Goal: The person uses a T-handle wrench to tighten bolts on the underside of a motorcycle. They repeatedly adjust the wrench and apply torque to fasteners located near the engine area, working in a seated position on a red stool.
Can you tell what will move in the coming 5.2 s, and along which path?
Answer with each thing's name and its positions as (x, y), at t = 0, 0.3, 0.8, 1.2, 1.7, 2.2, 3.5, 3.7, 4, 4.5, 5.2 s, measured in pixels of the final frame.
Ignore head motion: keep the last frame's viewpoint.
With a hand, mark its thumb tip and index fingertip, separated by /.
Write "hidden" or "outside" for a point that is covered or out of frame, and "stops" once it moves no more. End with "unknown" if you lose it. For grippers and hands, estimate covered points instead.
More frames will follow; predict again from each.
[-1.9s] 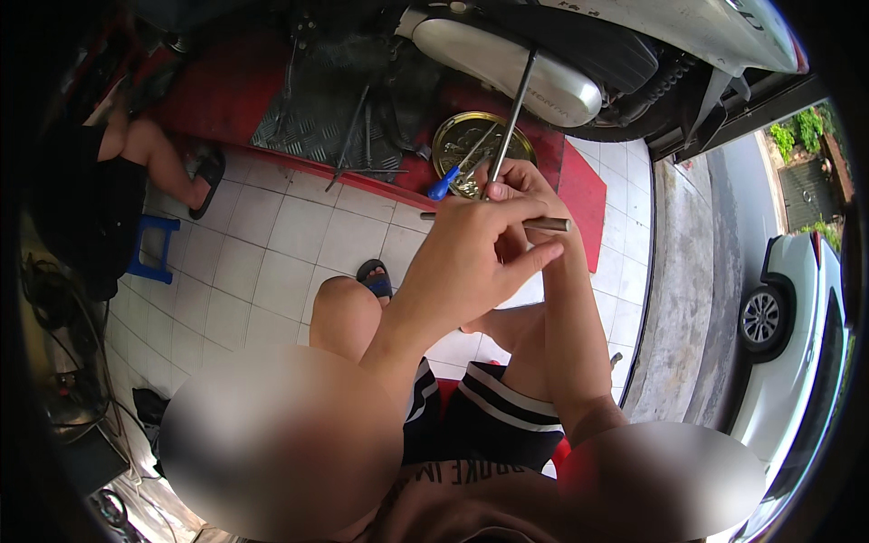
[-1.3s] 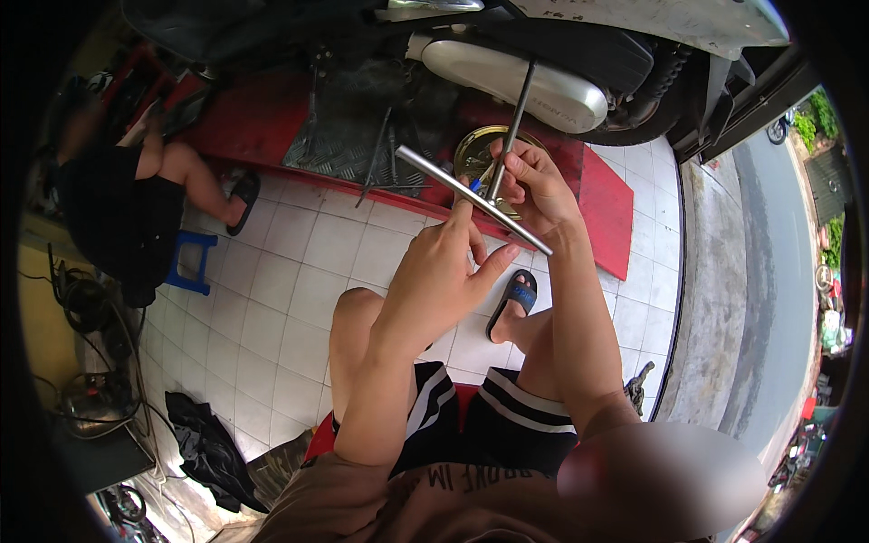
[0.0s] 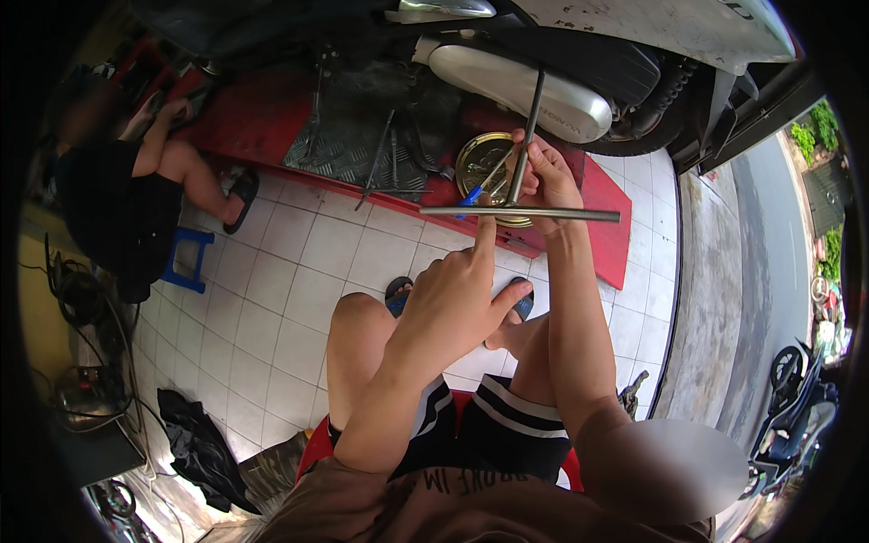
steel T-handle wrench: (524, 149) (539, 153) (533, 153) (531, 153) (531, 151) (514, 149) (525, 137) (523, 140) (526, 139) (525, 143) (527, 199)
left hand: (526, 287)/(503, 204) (529, 282)/(503, 210) (532, 252)/(494, 187) (536, 259)/(497, 181) (550, 284)/(547, 204) (541, 263)/(525, 212) (509, 221)/(519, 202) (506, 218)/(520, 200) (515, 212)/(526, 211) (505, 207)/(528, 227) (528, 259)/(531, 254)
right hand: (533, 142)/(516, 139) (546, 142)/(525, 135) (544, 137)/(521, 132) (541, 142)/(521, 135) (542, 140)/(523, 132) (526, 139)/(509, 132) (516, 156)/(504, 177) (515, 158)/(505, 176) (520, 158)/(506, 173) (524, 152)/(515, 176) (532, 208)/(531, 227)

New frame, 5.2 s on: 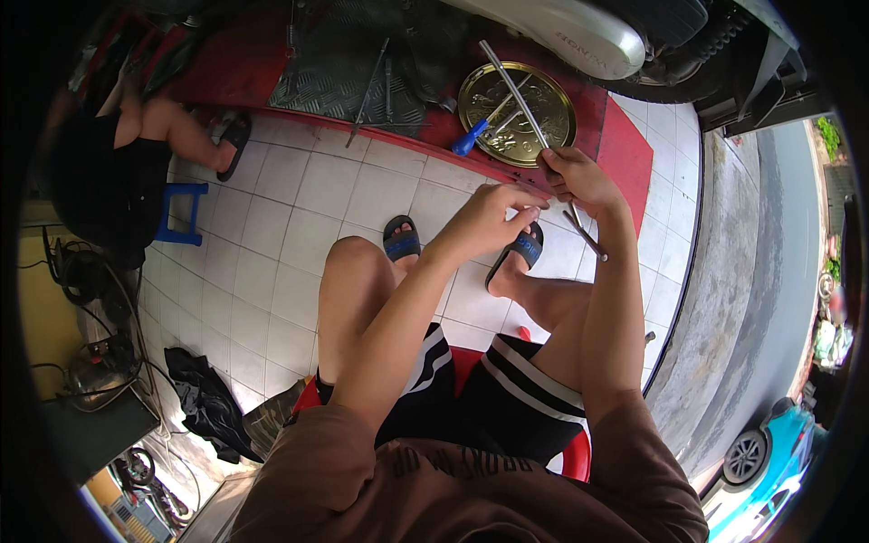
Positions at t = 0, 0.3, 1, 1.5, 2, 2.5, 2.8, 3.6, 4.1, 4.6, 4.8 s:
steel T-handle wrench: (540, 138) (563, 149) (572, 152) (570, 150) (568, 149) (566, 152) (552, 149) (543, 142) (536, 158) (516, 135) (494, 149)
long steel bolt: hidden hidden hidden hidden hidden hidden (454, 96) (451, 88) (442, 70) (433, 52) (435, 42)
left hand: (538, 209)/(541, 204) (472, 133)/(470, 127) (475, 133)/(474, 132) (478, 142)/(471, 132) (474, 135)/(472, 127) (475, 134)/(473, 131) (451, 94)/(455, 91) (450, 92)/(457, 86) (437, 138)/(443, 133) (442, 63)/(446, 61) (445, 53)/(448, 53)
right hand: (545, 149)/(543, 171) (565, 157)/(566, 166) (572, 158)/(573, 168) (572, 155)/(575, 173) (572, 155)/(575, 171) (571, 158)/(575, 176) (560, 153)/(572, 176) (550, 147)/(563, 173) (546, 160)/(560, 172) (528, 141)/(532, 171) (499, 153)/(498, 179)

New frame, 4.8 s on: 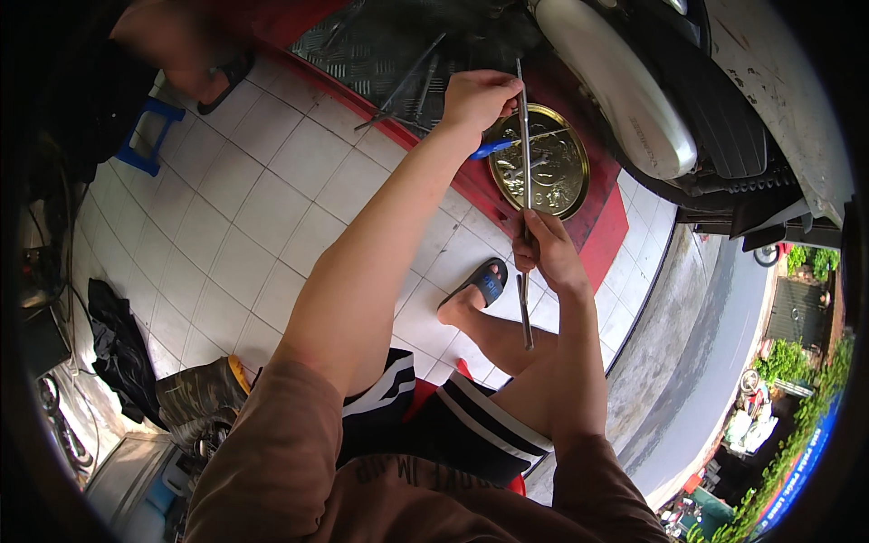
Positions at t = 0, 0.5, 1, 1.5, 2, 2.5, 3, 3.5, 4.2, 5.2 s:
steel T-handle wrench: (528, 201) (533, 180) (518, 151) (511, 149) (502, 159) (525, 137) (531, 130) (529, 124) (492, 77) (406, 63)
long steel bolt: (519, 69) (550, 56) (526, 17) (516, 25) (506, 33) hidden hidden hidden hidden hidden
left hand: (520, 83)/(520, 84) (562, 113)/(544, 65) (548, 88)/(527, 40) (546, 88)/(530, 37) (520, 66)/(505, 48) (537, 62)/(518, 39) (542, 31)/(531, 14) (547, 23)/(533, 7) (436, 48)/(447, 88) (329, 72)/(351, 83)
right hand: (531, 207)/(519, 231) (535, 172)/(510, 194) (516, 147)/(490, 172) (508, 149)/(481, 175) (500, 165)/(481, 195) (518, 132)/(493, 161) (519, 92)/(493, 116) (513, 81)/(487, 99) (500, 45)/(474, 59) (385, 89)/(388, 105)

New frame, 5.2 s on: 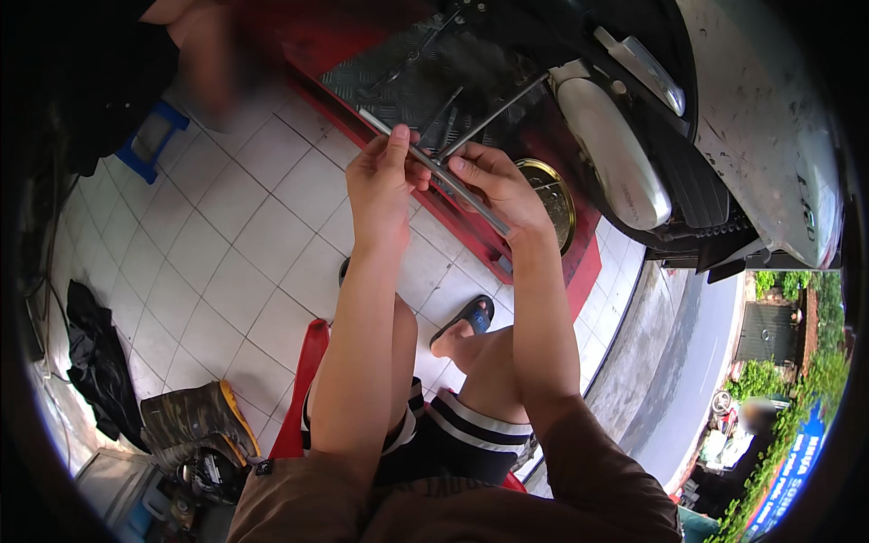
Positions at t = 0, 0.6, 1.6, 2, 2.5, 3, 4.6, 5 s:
steel T-handle wrench: (472, 133) (480, 127) (482, 128) (491, 124) (489, 134) (491, 134) (478, 123) (485, 140)
left hand: (408, 128)/(419, 140) (456, 190)/(443, 130) (464, 187)/(460, 150) (467, 203)/(466, 157) (466, 226)/(466, 177) (462, 179)/(463, 161) (437, 135)/(469, 175) (436, 163)/(462, 173)
right hand: (454, 153)/(448, 165) (458, 139)/(449, 139) (479, 128)/(468, 127) (484, 128)/(472, 125) (494, 127)/(482, 124) (493, 128)/(484, 123) (482, 121)/(474, 117) (490, 127)/(477, 137)

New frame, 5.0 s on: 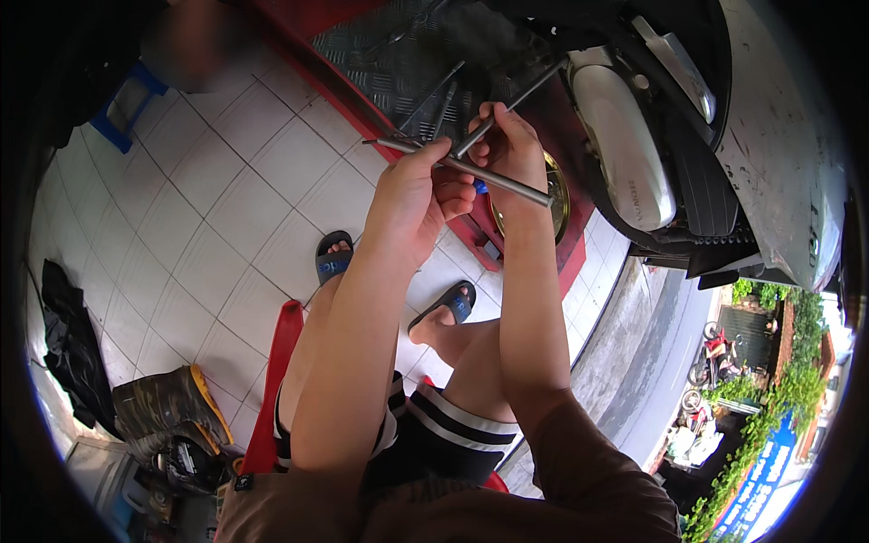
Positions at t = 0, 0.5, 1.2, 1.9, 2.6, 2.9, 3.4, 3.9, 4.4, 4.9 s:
steel T-handle wrench: (494, 118) (490, 148) (496, 145) (474, 122) (472, 109) (476, 108) (457, 172) (554, 260) (566, 267) (570, 265)
left hand: (436, 139)/(466, 152) (454, 157)/(470, 184) (460, 166)/(479, 185) (466, 144)/(457, 145) (448, 122)/(447, 128) (449, 119)/(448, 128) (388, 145)/(385, 162) (506, 172)/(500, 169) (496, 144)/(508, 140) (497, 142)/(506, 137)
right hand: (500, 104)/(484, 113) (502, 126)/(485, 138) (502, 122)/(491, 136) (483, 103)/(464, 119) (478, 101)/(457, 112) (481, 99)/(458, 108) (433, 177)/(421, 184) (540, 268)/(526, 274) (558, 269)/(552, 271) (567, 280)/(557, 266)

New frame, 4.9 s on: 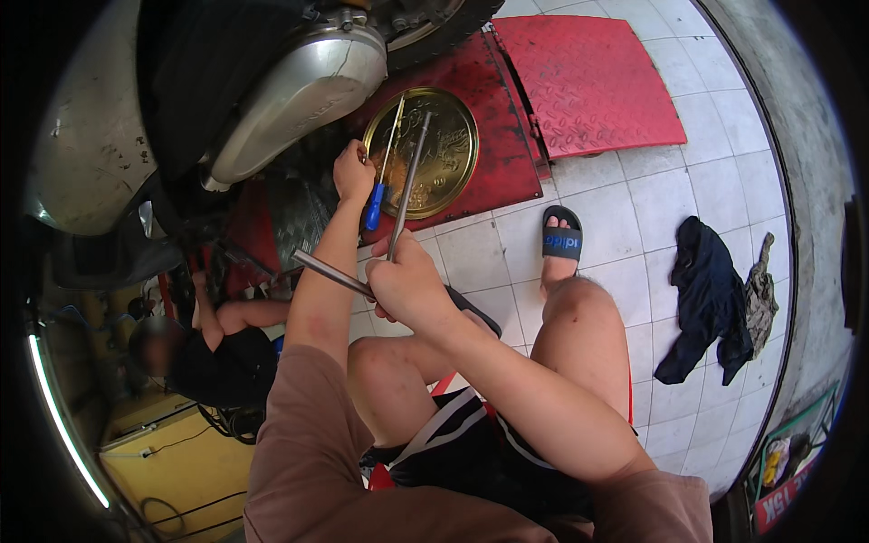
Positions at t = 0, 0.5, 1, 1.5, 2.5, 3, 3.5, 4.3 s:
steel T-handle wrench: (401, 217) (359, 268) (368, 272) (409, 249) (422, 245) (406, 249) (403, 245) (416, 232)
small metal fastener: hidden (323, 172) (330, 186) (373, 178) (378, 172) (371, 147) stops
left hand: (367, 158)/(363, 150) (318, 173)/(324, 164) (327, 185)/(334, 180) (372, 187)/(372, 180) (378, 182)/(379, 172) (374, 159)/(370, 147) (366, 166)/(364, 158) (368, 154)/(371, 147)
right hand: (376, 265)/(380, 250) (374, 314)/(383, 302) (382, 302)/(390, 293) (400, 291)/(414, 278) (417, 289)/(430, 273) (414, 290)/(427, 276) (414, 284)/(426, 273) (408, 272)/(422, 263)

